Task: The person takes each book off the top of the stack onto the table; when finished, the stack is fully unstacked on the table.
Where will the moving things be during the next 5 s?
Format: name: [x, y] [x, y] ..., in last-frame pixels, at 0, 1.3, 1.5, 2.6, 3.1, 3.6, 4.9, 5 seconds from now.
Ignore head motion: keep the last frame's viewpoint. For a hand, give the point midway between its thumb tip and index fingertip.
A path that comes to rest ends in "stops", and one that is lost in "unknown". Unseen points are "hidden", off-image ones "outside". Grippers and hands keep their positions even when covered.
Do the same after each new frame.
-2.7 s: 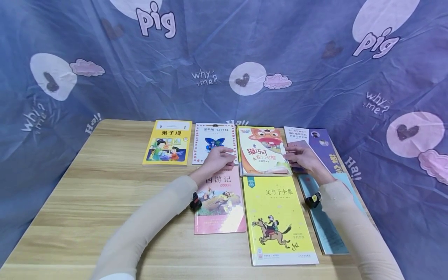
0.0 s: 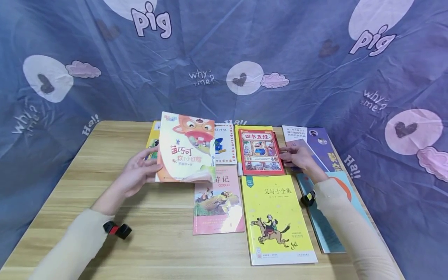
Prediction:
white picture book with orange cat: [187, 148] [160, 200] stops
left hand: [164, 157] [135, 212] [133, 213] [143, 192] [200, 163] [234, 156] [251, 154] [250, 153]

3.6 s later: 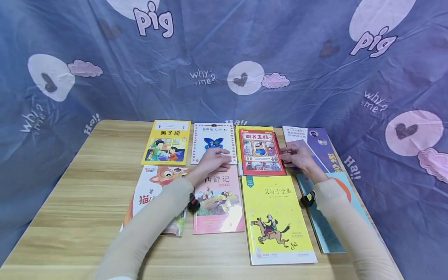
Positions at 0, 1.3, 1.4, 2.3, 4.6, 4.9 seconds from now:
red illustrated book: [261, 152] [262, 150] [262, 148] [219, 139] [122, 141] [128, 143]
left hand: [235, 156] [251, 154] [250, 153] [202, 144] [103, 145] [103, 145]

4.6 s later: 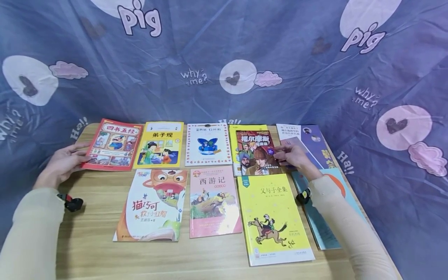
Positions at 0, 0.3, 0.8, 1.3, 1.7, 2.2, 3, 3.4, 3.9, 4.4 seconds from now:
dark Sherlock Holmes comic book: [258, 152] [258, 152] [258, 152] [257, 152] [258, 149] [258, 145] [250, 139] [239, 134] [205, 139] [160, 154]
left hand: [92, 150] [92, 150] [137, 139] [193, 147] [222, 150] [238, 149] [238, 146] [225, 141] [188, 146] [139, 165]
right hand: [280, 152] [280, 152] [279, 153] [279, 152] [280, 149] [280, 147] [276, 143] [279, 146] [278, 151] [277, 152]

